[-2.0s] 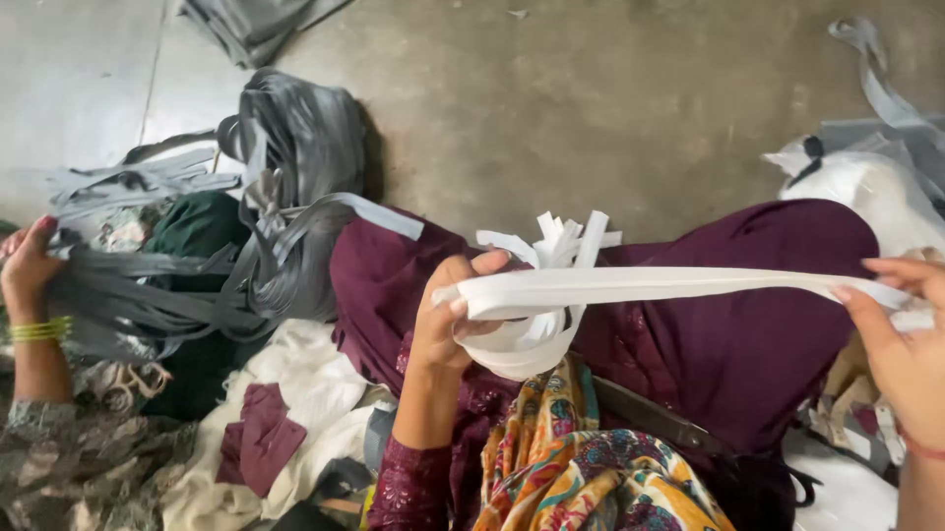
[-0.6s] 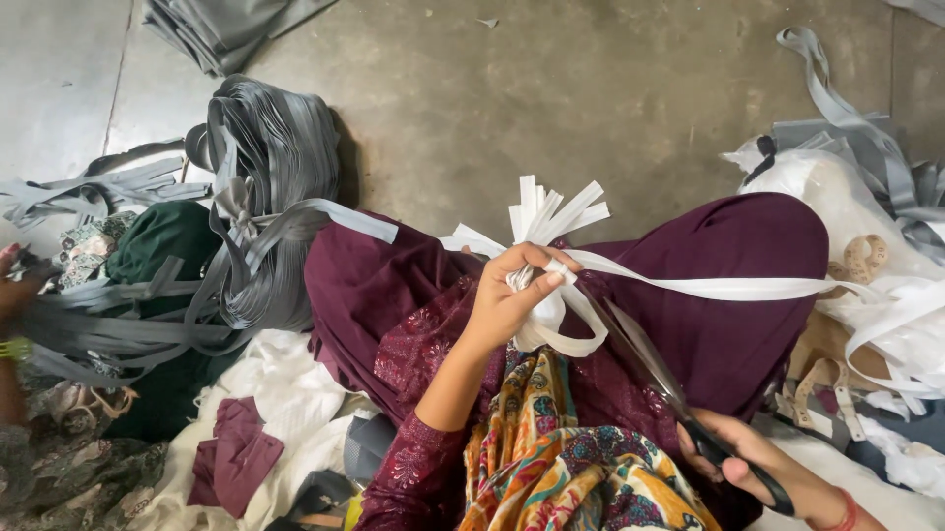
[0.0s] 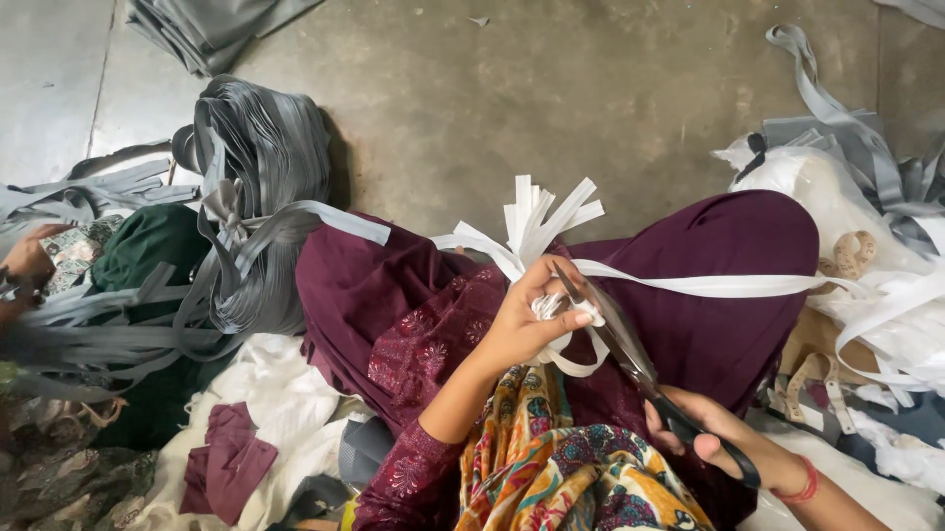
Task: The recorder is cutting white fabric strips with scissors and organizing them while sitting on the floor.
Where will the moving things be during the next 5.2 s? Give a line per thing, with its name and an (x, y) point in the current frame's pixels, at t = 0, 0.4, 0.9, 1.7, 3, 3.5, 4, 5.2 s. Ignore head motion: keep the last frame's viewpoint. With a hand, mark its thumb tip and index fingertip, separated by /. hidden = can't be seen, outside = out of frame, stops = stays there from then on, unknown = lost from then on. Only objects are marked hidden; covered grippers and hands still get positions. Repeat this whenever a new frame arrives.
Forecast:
black-handled scissors: (650, 389) (647, 383) (638, 381) (649, 426) stops
bundle of cut white strips: (543, 273) (538, 266) (537, 265) (534, 262) (479, 308) (464, 304) (455, 306) (463, 308)
long white fabric tape: (723, 286) (727, 283) (724, 285) (713, 283) (566, 314) (588, 322) (578, 317) (576, 305)
left hand: (584, 315)/(575, 284) (588, 323)/(585, 300) (582, 321)/(586, 296) (545, 275)/(541, 267) (389, 269)/(379, 266) (333, 273)/(327, 266) (326, 277)/(318, 271) (330, 270)/(321, 266)
right hand: (714, 440)/(659, 433) (719, 433)/(663, 429) (655, 425)/(671, 436) (641, 391)/(635, 366) (713, 375)/(682, 346) (804, 402)/(771, 363) (817, 377)/(819, 378) (850, 364)/(842, 353)

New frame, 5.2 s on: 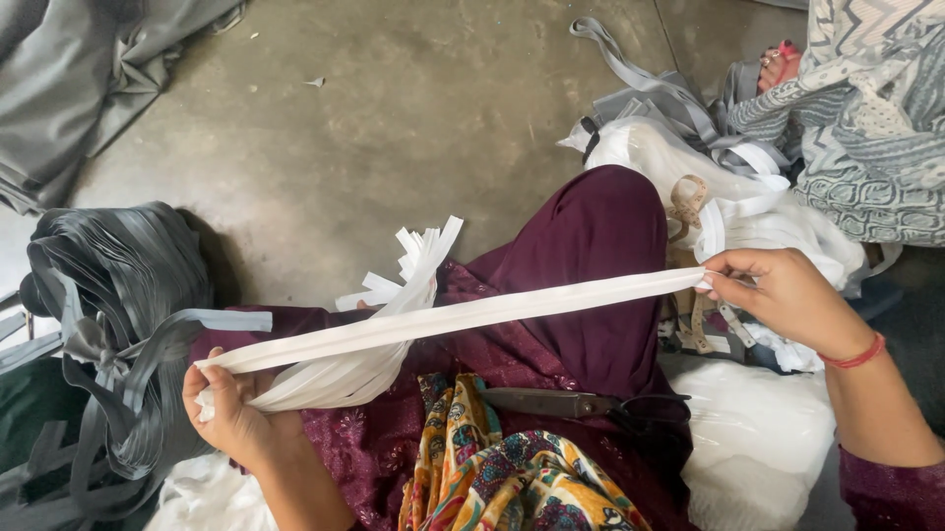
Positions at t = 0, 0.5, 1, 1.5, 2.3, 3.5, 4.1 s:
black-handled scissors: (585, 404) (585, 404) (585, 404) (585, 404) (585, 404) (598, 391) (601, 388)
bundle of cut white strips: (369, 354) (366, 348) (371, 336) (424, 322) (428, 322) (421, 300) (427, 296)
long white fabric tape: (465, 316) (480, 293) (589, 286) (599, 264) (498, 292) (556, 290) (568, 290)
left hand: (206, 369)/(200, 366) (187, 376)/(182, 372) (251, 342)/(255, 341) (507, 327)/(510, 323) (438, 334)/(439, 327) (434, 297)/(427, 295) (458, 305)/(453, 301)
right hand: (707, 284)/(700, 277) (722, 262)/(725, 250) (645, 271)/(646, 260) (524, 321)/(510, 311) (559, 260)/(554, 259) (662, 427)/(643, 396) (668, 425)/(636, 437)

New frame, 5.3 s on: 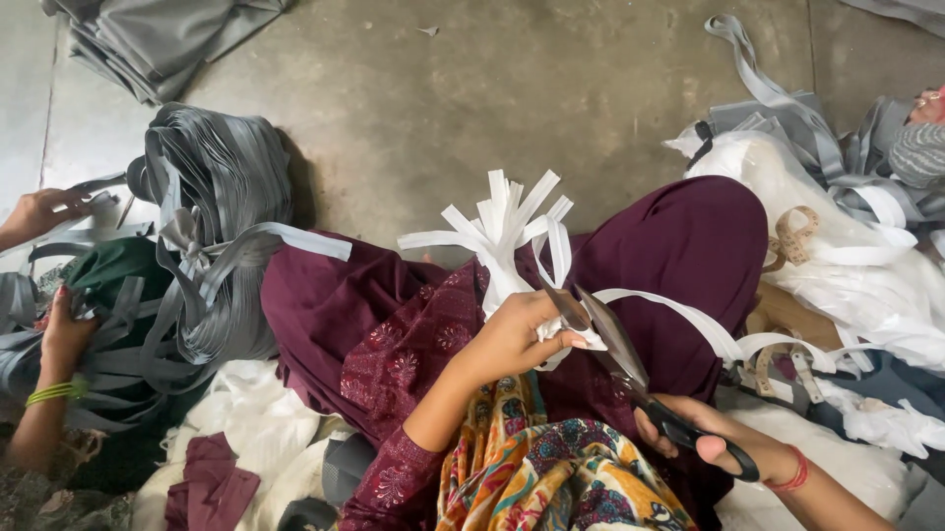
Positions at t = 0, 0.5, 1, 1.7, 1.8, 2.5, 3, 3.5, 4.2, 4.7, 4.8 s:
black-handled scissors: (638, 391) (638, 384) (622, 408) (623, 422) stops
bundle of cut white strips: (512, 277) (510, 274) (505, 271) (525, 273) (525, 275) (530, 279) (517, 277) (517, 267) (497, 293) (480, 297) (479, 298)
long white fabric tape: (679, 310) (679, 311) (663, 311) (692, 315) (692, 314) (698, 318) (700, 323) (698, 311) (531, 335) (520, 336) (524, 334)
left hand: (582, 341)/(584, 320) (571, 331)/(572, 309) (507, 270)/(510, 250) (517, 284)/(518, 268) (516, 285)/(516, 269) (517, 284)/(516, 269) (502, 278)/(498, 262) (529, 293)/(526, 280) (453, 287)/(442, 268) (411, 281)/(397, 265) (409, 280)/(398, 264)
right hand: (718, 439)/(655, 439) (663, 433)/(667, 444) (674, 461)/(663, 423) (727, 520)/(698, 516) (705, 530)/(683, 525) outside (552, 405)/(550, 379) (551, 327)/(558, 294) (566, 376)/(576, 360) (599, 389)/(600, 388) (611, 377)/(599, 383)

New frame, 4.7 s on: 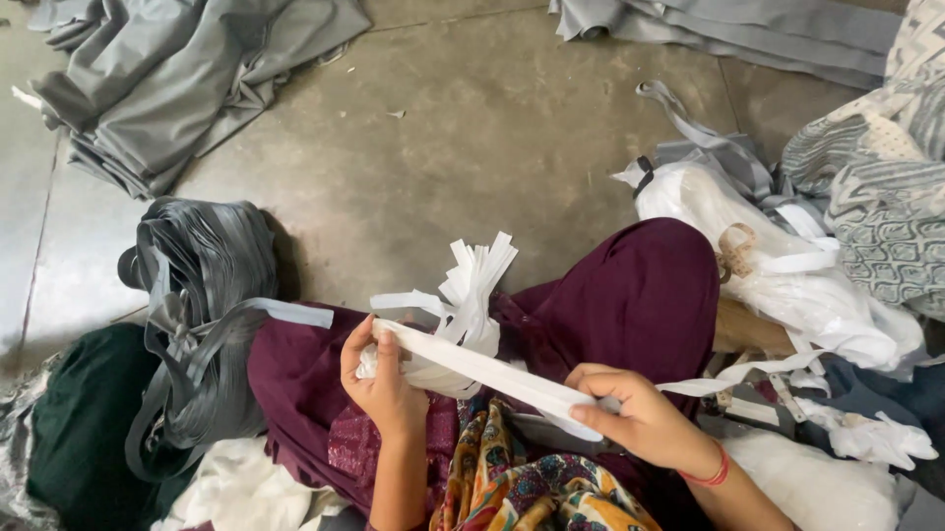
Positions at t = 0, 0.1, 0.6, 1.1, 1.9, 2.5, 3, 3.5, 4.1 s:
bundle of cut white strips: (455, 342) (454, 343) (447, 345) (432, 353) (432, 350) (428, 349) (425, 346) (400, 327) (461, 348)
long white fabric tape: (495, 375) (498, 372) (526, 370) (543, 388) (558, 345) (556, 339) (556, 338) (698, 316) (645, 345)
left hand: (388, 333)/(374, 320) (386, 332)/(374, 319) (358, 339)/(346, 329) (315, 349)/(300, 343) (327, 312)/(324, 315) (328, 316)/(326, 313) (328, 316)/(324, 313) (254, 331)/(267, 308) (410, 322)/(411, 314)
right hand: (573, 417)/(575, 417) (583, 404)/(575, 412) (676, 400)/(678, 408) (753, 419)/(765, 426) (788, 376)/(776, 362) (794, 364)/(793, 356) (788, 361)/(793, 353) (784, 365)/(774, 357) (668, 365)/(666, 355)

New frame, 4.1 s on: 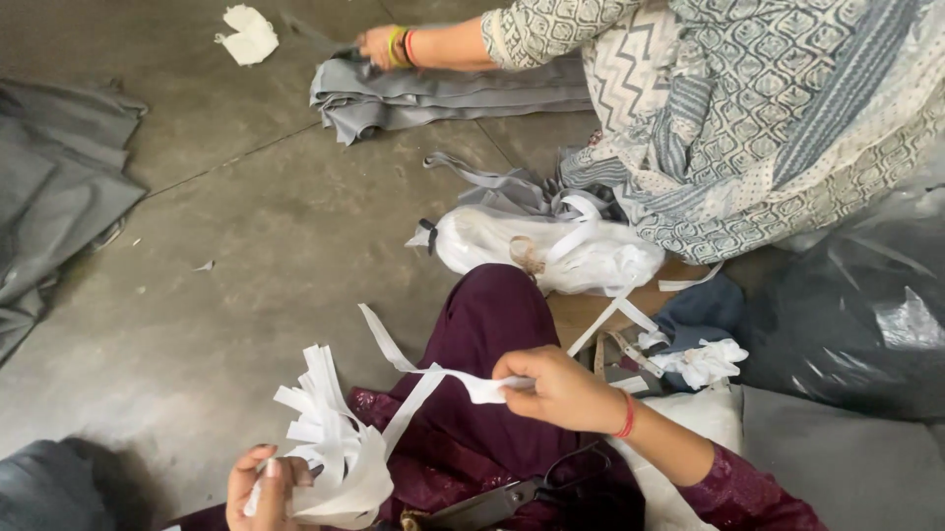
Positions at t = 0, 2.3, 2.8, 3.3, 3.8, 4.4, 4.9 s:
black-handled scissors: (517, 494) hidden hidden hidden hidden (571, 484) (544, 479)
bundle of cut white strips: (340, 465) (319, 498) (333, 502) (349, 442) (368, 437) stops
long white fabric tape: (480, 386) (377, 452) (391, 450) (480, 384) (501, 371) stops
left hand: (271, 467)/(269, 458) (263, 452)/(268, 450) (298, 447)/(307, 446) (317, 407)/(306, 408) (368, 415)/(358, 414) (415, 427)/(400, 422) (452, 453)/(457, 437)

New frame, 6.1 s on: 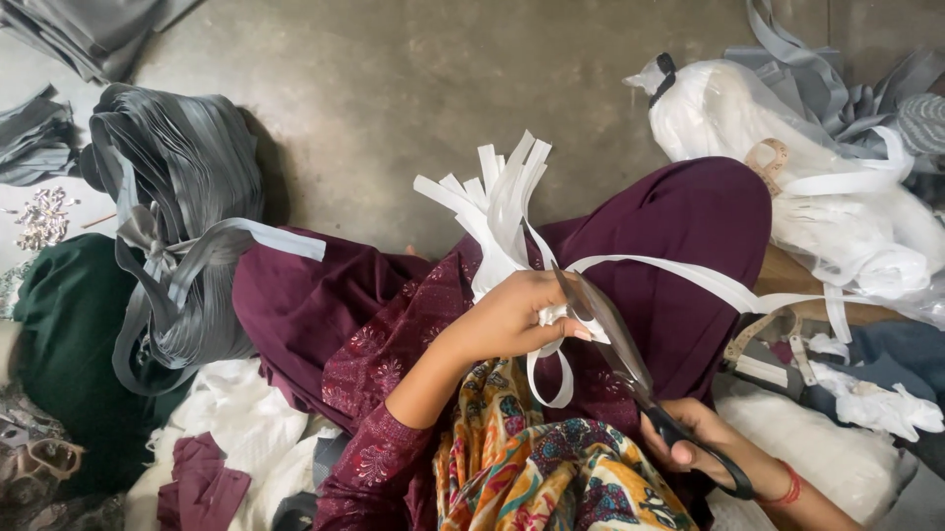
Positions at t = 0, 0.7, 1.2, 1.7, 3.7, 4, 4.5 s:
black-handled scissors: (639, 392) (626, 411) (545, 397) (545, 397) hidden hidden hidden
bundle of cut white strips: (509, 263) (504, 257) (474, 253) (427, 346) (480, 315) (506, 324) (456, 350)
long white fabric tape: (701, 277) (668, 274) (655, 282) (658, 291) (744, 299) (757, 313) (713, 319)
left hand: (580, 335)/(587, 312) (524, 232)/(532, 216) (538, 282)/(541, 268) (312, 332)/(335, 328) (506, 339)/(509, 316) (628, 323)/(639, 302) (605, 323)/(610, 302)
right hand: (674, 450)/(675, 455) (700, 462)/(677, 434) (533, 293)/(533, 251) (576, 260)/(565, 263) (637, 304)/(620, 301) (634, 330)/(612, 325) (601, 330)/(580, 323)

